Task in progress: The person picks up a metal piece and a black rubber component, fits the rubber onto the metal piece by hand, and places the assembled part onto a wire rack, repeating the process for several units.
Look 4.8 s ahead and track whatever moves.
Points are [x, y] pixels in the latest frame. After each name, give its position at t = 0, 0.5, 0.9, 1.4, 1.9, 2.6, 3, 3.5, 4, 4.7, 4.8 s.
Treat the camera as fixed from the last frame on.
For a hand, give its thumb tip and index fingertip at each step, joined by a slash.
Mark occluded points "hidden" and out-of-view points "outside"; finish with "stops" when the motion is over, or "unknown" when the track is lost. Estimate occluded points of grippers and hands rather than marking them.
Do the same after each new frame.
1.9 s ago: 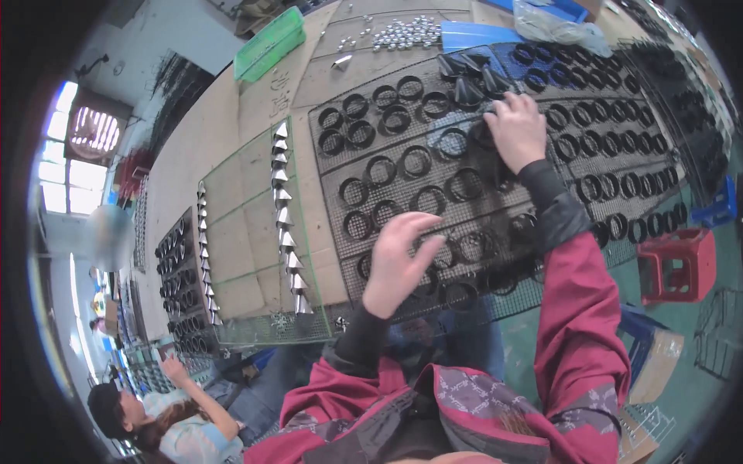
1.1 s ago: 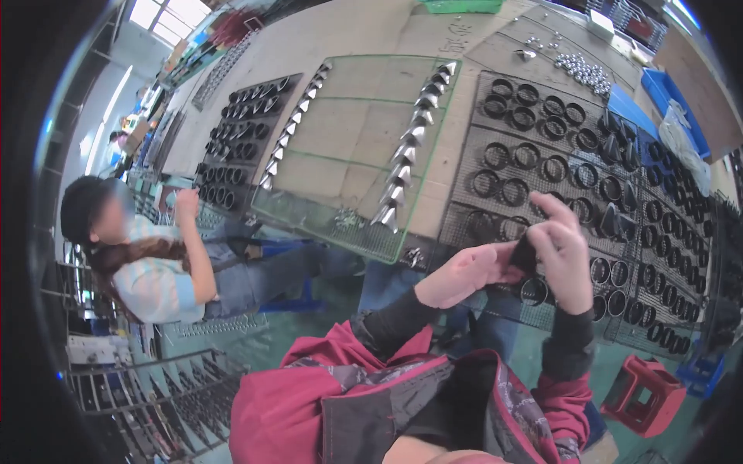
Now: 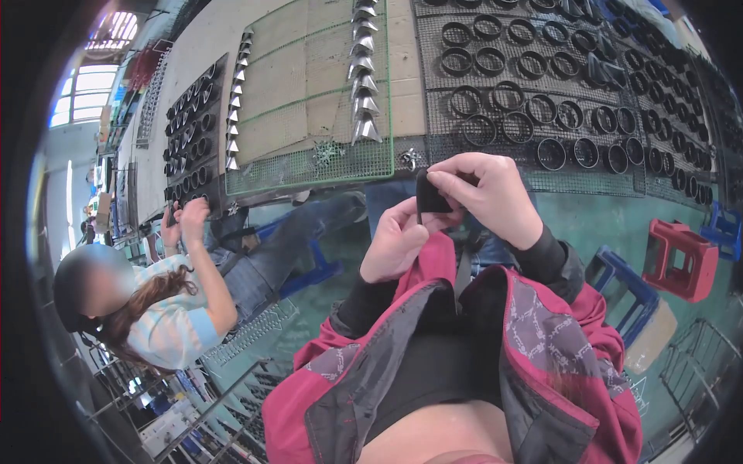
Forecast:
black and chrome metal cone: [431, 195] [437, 189] [434, 187] [434, 188] [430, 189] [426, 186] [422, 185] [371, 174] [336, 182] stops
thin strip of masking tape: hidden hidden hidden hidden hidden hidden hidden [423, 167] [403, 156] hidden hidden
left hand: [430, 230]/[448, 202] [438, 219]/[454, 189] [436, 216]/[450, 187] [434, 221]/[449, 184] [429, 229]/[448, 190] [432, 223]/[437, 184] [431, 220]/[435, 184] [379, 194]/[381, 159] [325, 205]/[350, 163] [380, 190]/[341, 150] [379, 185]/[339, 147]
right hand: [434, 171]/[433, 178] [443, 170]/[440, 177] [437, 166]/[436, 173] [442, 167]/[436, 174] [432, 169]/[432, 175] [431, 168]/[428, 172] [425, 168]/[425, 173] [449, 164]/[447, 168] [418, 158]/[416, 163] [412, 151]/[409, 152] [406, 158]/[403, 160]

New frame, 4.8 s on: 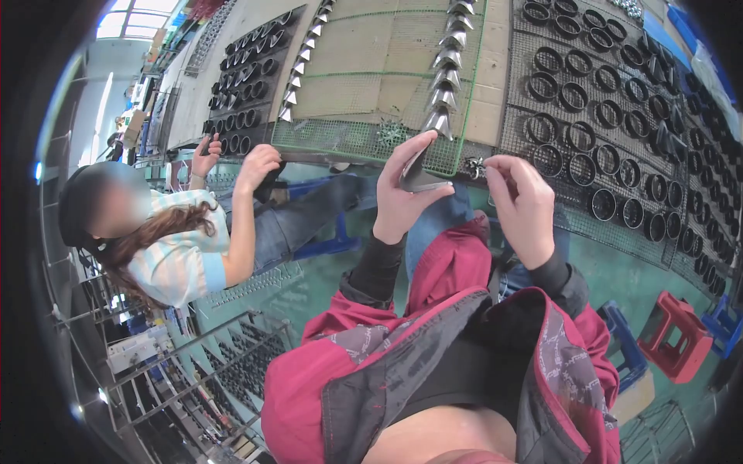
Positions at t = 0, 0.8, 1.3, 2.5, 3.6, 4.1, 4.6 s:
black and chrome metal cone: [420, 172] [439, 191] [447, 198] [433, 194] [439, 197] [447, 200] [434, 211]
left hand: [456, 188]/[429, 137] [468, 184]/[447, 164] [473, 188]/[459, 176] [461, 186]/[438, 166] [463, 188]/[452, 174] [460, 186]/[458, 178] [461, 203]/[445, 183]
right hand: [491, 172]/[487, 172] [450, 217]/[440, 230] [453, 221]/[453, 236] [447, 209]/[440, 228] [461, 211]/[461, 226] [464, 213]/[472, 223] [501, 181]/[502, 186]

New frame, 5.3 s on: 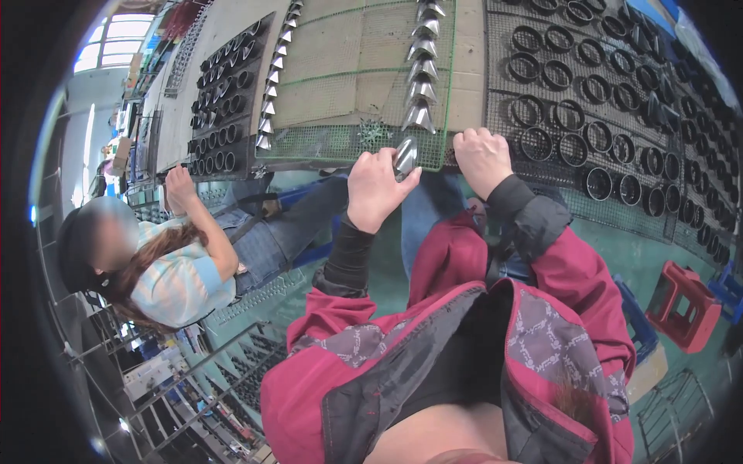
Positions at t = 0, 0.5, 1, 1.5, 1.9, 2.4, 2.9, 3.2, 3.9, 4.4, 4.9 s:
black and chrome metal cone: [405, 157] [415, 144] stops
black and chrome metal cone: [649, 111] [649, 111] [649, 111] [652, 103] [648, 100] [557, 153] [500, 197] [492, 207] [492, 208] [485, 208] [482, 208]
left hand: [416, 170]/[391, 161] [428, 151]/[395, 154] [439, 154]/[407, 144] [540, 143]/[534, 133] [572, 147]/[574, 137] [581, 181]/[580, 140] [503, 243]/[519, 203] [499, 251]/[521, 212] [490, 253]/[518, 225] [481, 252]/[506, 235] [480, 250]/[499, 242]
right hand: [472, 150]/[466, 154] [469, 152]/[473, 156] [476, 159]/[487, 165] [654, 99]/[667, 96] [655, 93]/[666, 88] [590, 136]/[598, 107] [509, 196]/[515, 171] [536, 190]/[526, 179] [520, 201]/[516, 203] [516, 201]/[508, 205] [507, 199]/[505, 205]

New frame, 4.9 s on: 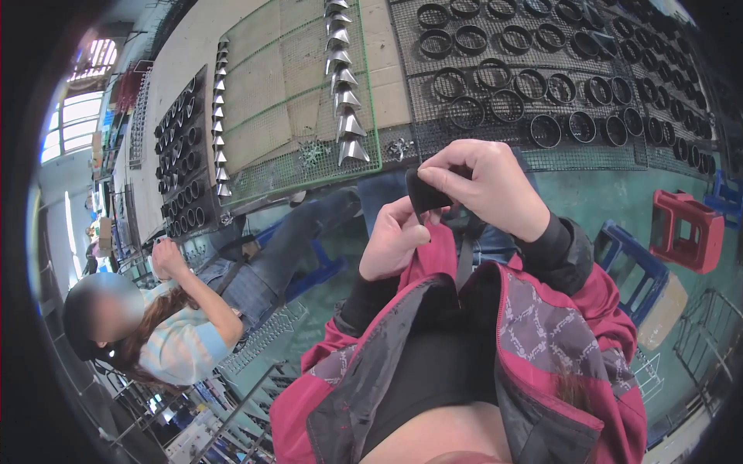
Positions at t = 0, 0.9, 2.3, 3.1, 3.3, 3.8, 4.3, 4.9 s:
black and chrome metal cone: [425, 191] [426, 186] [353, 175] [281, 209] [286, 226] [264, 277] [242, 271] [227, 254]
left hand: [425, 233]/[439, 218] [435, 222]/[441, 191] [385, 191]/[372, 158] [301, 215]/[311, 176] [300, 230]/[321, 189] [287, 269]/[288, 213] [284, 250]/[248, 213] [291, 209]/[207, 194]
right hand: [426, 173]/[428, 180] [429, 168]/[425, 172] [412, 152]/[411, 157] [390, 153]/[402, 157] [384, 157]/[393, 147] [366, 160]/[382, 161] [351, 195]/[383, 212] [310, 262]/[313, 265]

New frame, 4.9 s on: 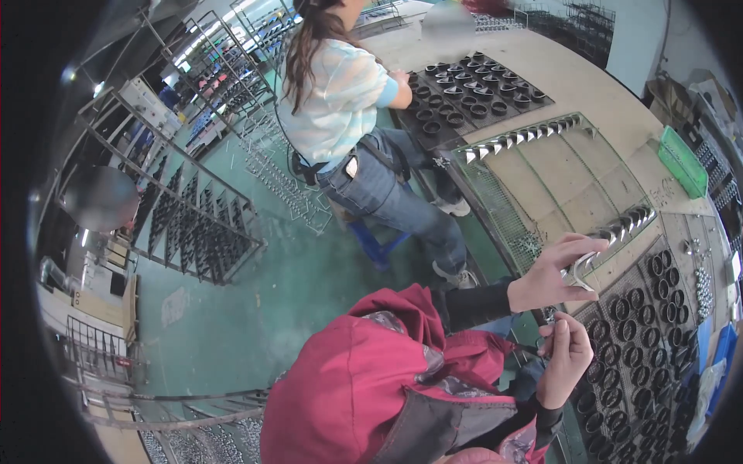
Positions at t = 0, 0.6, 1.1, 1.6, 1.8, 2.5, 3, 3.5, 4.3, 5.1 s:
black and chrome metal cone: [580, 270] [571, 288] [575, 302] [577, 308] [578, 308] [578, 307] [573, 310] [561, 318] [551, 211] [641, 192]
thin strip of masking tape: hidden hidden hidden hidden hidden hidden hidden [574, 325] [558, 306] hidden
left hand: [593, 301]/[604, 247] [595, 305]/[600, 269] [595, 310]/[603, 295] [598, 317]/[609, 304] [599, 318]/[607, 305] [598, 318]/[604, 302] [592, 318]/[600, 307] [575, 327]/[585, 313] [556, 231]/[557, 208] [644, 201]/[635, 189]
right hand: [568, 319]/[555, 317] [571, 315]/[560, 307] [575, 315]/[560, 312] [577, 320]/[565, 316] [578, 320]/[567, 318] [576, 319]/[566, 319] [569, 326]/[561, 329] [580, 338]/[576, 342] [557, 316]/[556, 320] [598, 321]/[600, 316]

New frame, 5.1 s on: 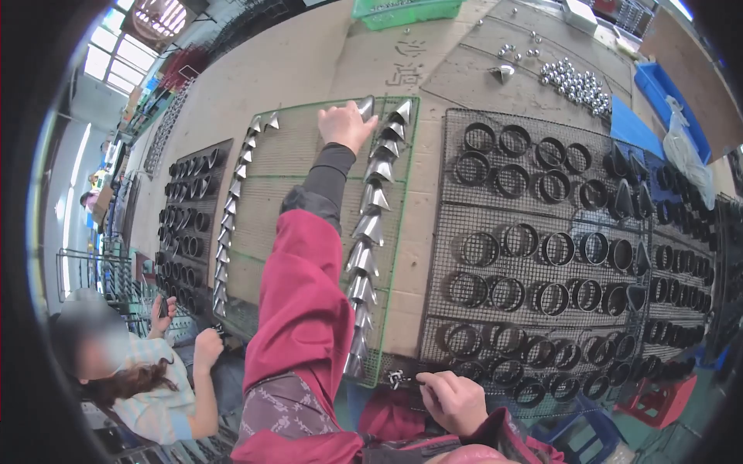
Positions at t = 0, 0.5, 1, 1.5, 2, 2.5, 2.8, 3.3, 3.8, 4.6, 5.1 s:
black and chrome metal cone: [641, 258] [641, 258] [628, 240] [633, 215] [618, 222] [501, 327] [418, 381] [387, 396] stops
left hand: [375, 116]/[351, 119] [373, 114]/[350, 116] [398, 338]/[398, 308] [415, 440]/[415, 424] [424, 439]/[429, 425] outside/[455, 420] outside/[428, 447] outside/[404, 461] outside/[403, 463] outside/[404, 462] [386, 462]/[386, 463]
right hand: [428, 383]/[423, 379] [451, 385]/[454, 383] [640, 271]/[658, 260] [650, 259]/[649, 264] [637, 264]/[644, 257] [521, 426]/[538, 410] outside outside/[389, 461] outside outside [387, 462]/[383, 463]

